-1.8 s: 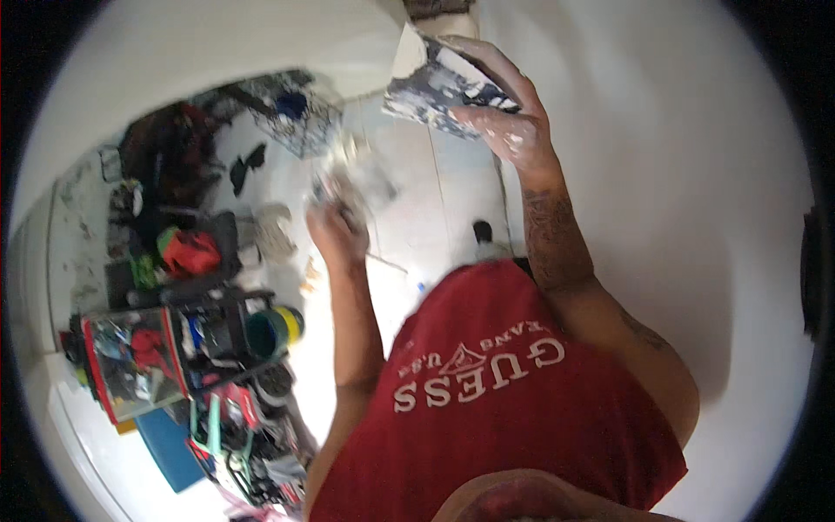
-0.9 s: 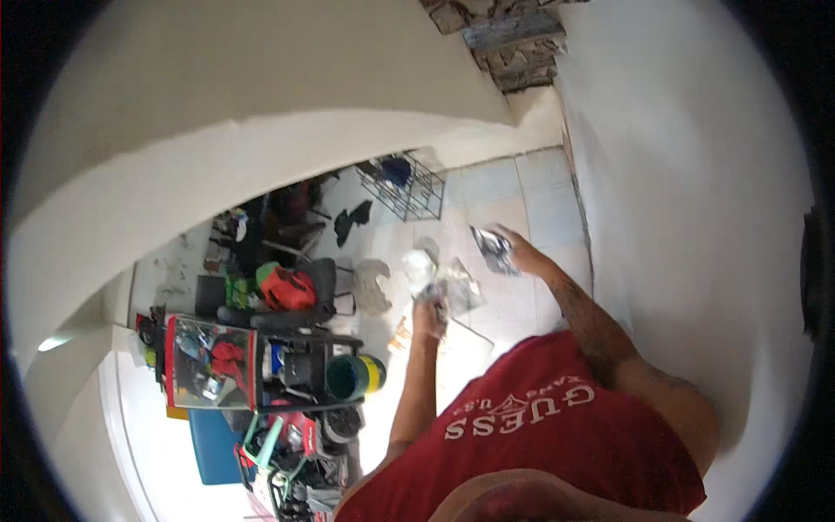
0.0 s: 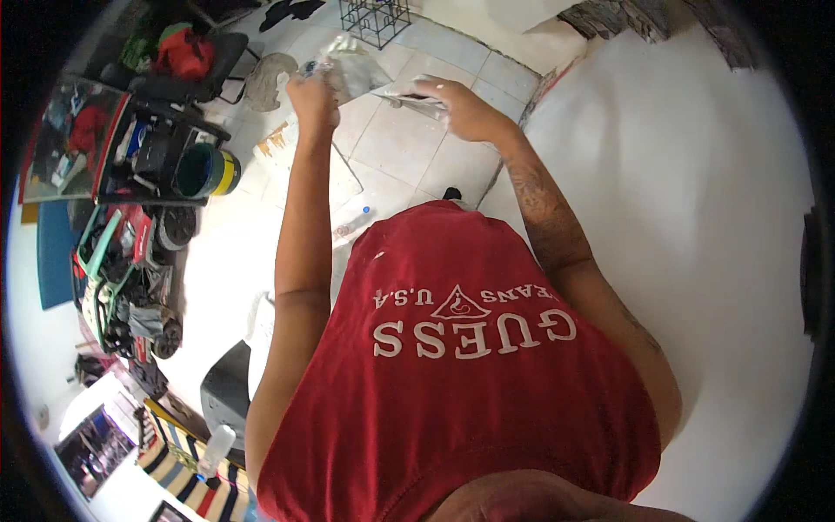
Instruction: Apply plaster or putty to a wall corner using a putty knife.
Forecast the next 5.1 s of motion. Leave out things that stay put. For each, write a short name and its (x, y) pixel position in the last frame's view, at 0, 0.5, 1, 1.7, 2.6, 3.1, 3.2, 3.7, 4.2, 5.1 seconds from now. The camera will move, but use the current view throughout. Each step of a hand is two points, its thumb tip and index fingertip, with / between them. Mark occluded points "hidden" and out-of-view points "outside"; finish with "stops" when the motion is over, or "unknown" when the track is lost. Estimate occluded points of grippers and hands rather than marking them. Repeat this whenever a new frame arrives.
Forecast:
dark plaster-smeared scraper blade: (412, 100) (756, 171) (698, 211) (478, 139) (518, 169) hidden hidden hidden hidden hidden
silver putty knife with blue handle: (350, 70) (378, 133) (380, 131) (393, 141) (381, 99) (368, 141) (352, 125) (422, 157) (397, 165) (405, 171)
left hand: (330, 63)/(331, 70) (367, 128)/(367, 126) (357, 134)/(358, 133) (367, 125)/(371, 124) (357, 111)/(356, 121) (354, 132)/(355, 128) (342, 120)/(342, 120) (407, 152)/(407, 150) (388, 161)/(387, 160) (397, 166)/(398, 166)
right hand: (444, 109)/(415, 84) (731, 183)/(774, 178) (668, 230)/(722, 193) (498, 162)/(467, 129) (555, 189)/(530, 135) unknown

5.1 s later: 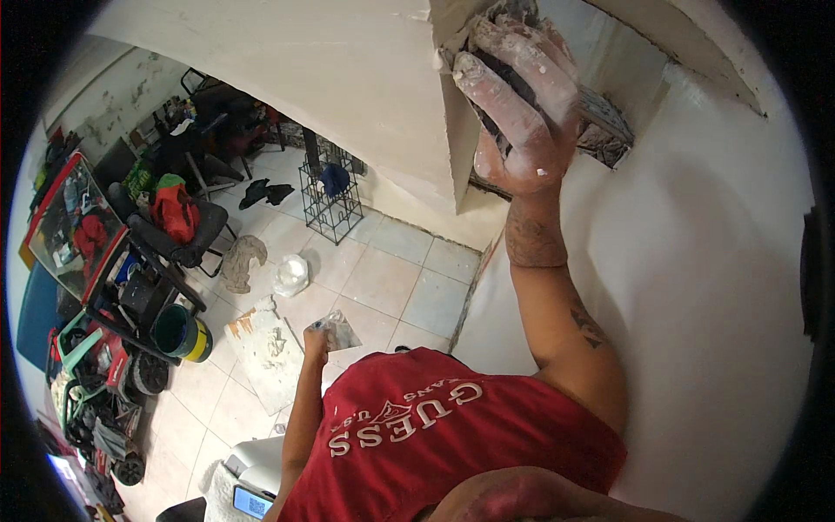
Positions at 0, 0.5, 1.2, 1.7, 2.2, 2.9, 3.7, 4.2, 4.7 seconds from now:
dark plaster-smeared scraper blade: (485, 88) (480, 94) (513, 92) (484, 92) (484, 109) (528, 77) (520, 127) (601, 68) (473, 230)
silver putty knife with blue handle: (335, 331) (333, 334) (331, 333) (332, 340) (336, 341) (338, 337) (339, 338) (344, 326) (364, 249)
left hand: (329, 328)/(329, 328) (326, 330)/(327, 329) (326, 330)/(327, 328) (328, 335)/(329, 334) (331, 335)/(332, 337) (330, 335)/(330, 335) (332, 335)/(333, 335) (335, 326)/(336, 324) (341, 254)/(346, 247)

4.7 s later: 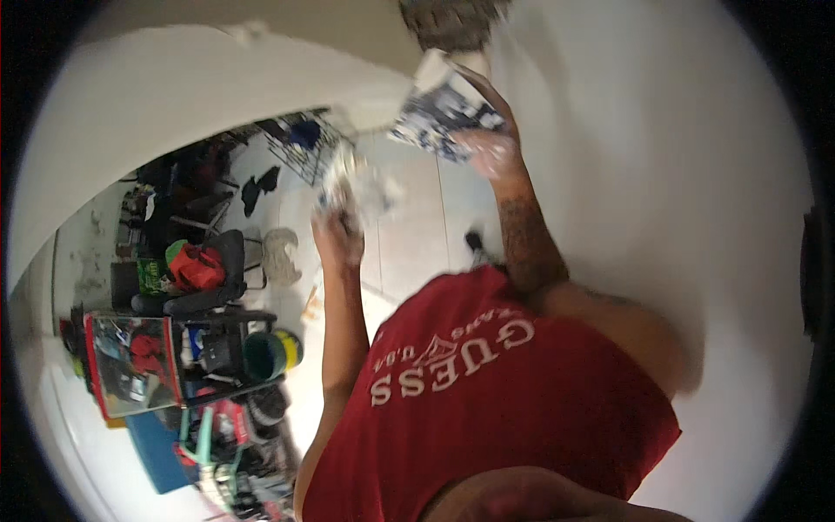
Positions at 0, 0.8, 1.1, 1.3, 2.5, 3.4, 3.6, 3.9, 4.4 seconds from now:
dark plaster-smeared scraper blade: (444, 111) (447, 163) outside hidden (334, 11) (440, 192) (427, 204) (419, 197) (431, 204)
silver putty knife with blue handle: (359, 189) (335, 217) (371, 231) (373, 234) (373, 239) (386, 194) (380, 203) (340, 213) (381, 247)
left hand: (341, 209)/(341, 199) (322, 226)/(322, 210) (352, 236)/(351, 218) (357, 248)/(355, 233) (359, 243)/(362, 237) (362, 199)/(369, 184) (361, 210)/(366, 197) (331, 211)/(332, 195) (358, 251)/(361, 236)
right hand: (460, 145)/(456, 77) (466, 180)/(432, 160) outside unknown

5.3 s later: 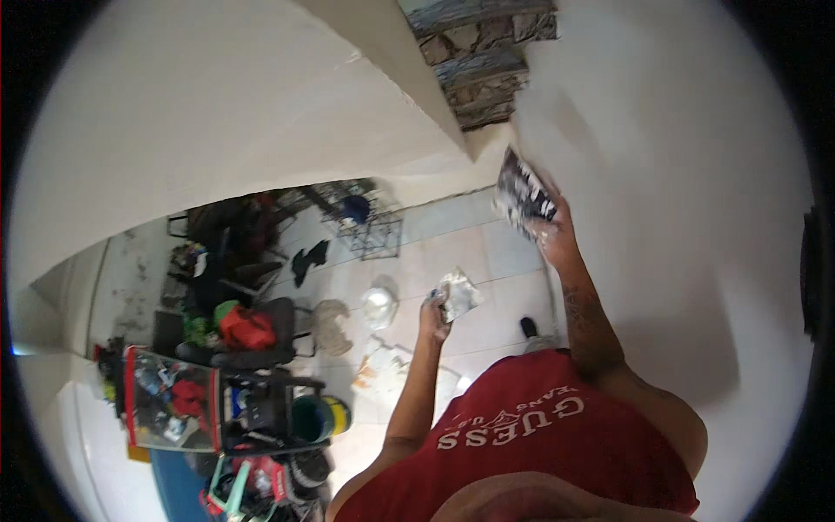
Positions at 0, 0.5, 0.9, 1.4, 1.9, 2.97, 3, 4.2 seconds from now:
dark plaster-smeared scraper blade: (522, 196) (685, 105) hidden outside (548, 477) (496, 255) (495, 253) (534, 207)
silver putty knife with blue handle: (455, 295) (489, 278) (483, 254) (472, 283) (468, 283) (461, 278) (460, 278) (465, 288)
left hand: (445, 293)/(449, 284) (474, 277)/(479, 266) (467, 249)/(474, 241) (461, 284)/(475, 278) (455, 287)/(465, 285) (452, 275)/(462, 276) (452, 275)/(461, 276) (460, 286)/(471, 283)
right hand: (530, 216)/(526, 174) (635, 114)/(755, 129) unknown

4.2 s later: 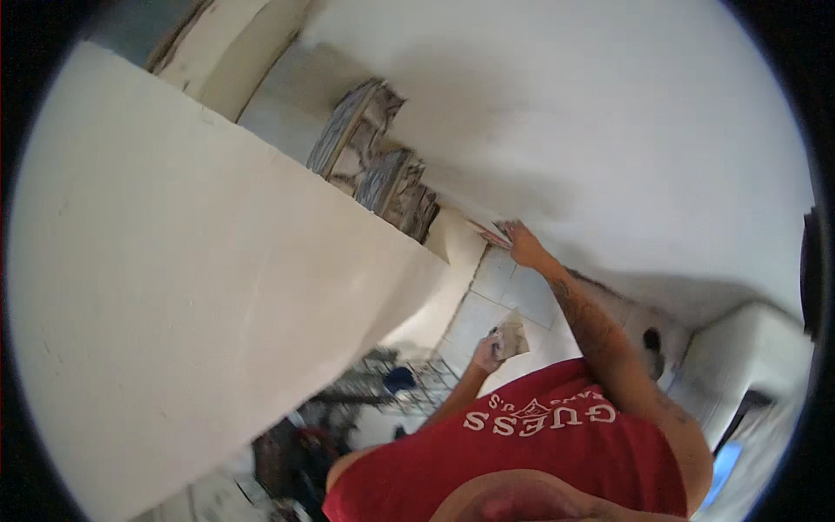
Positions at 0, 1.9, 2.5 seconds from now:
dark plaster-smeared scraper blade: (491, 232) (500, 322) (483, 434)
silver putty knife with blue handle: (509, 338) (520, 380) (524, 453)
left hand: (504, 340)/(509, 330) (505, 396)/(505, 390) (503, 464)/(507, 457)
right hand: (517, 243)/(507, 224) (511, 327)/(485, 331) (492, 414)/(480, 436)

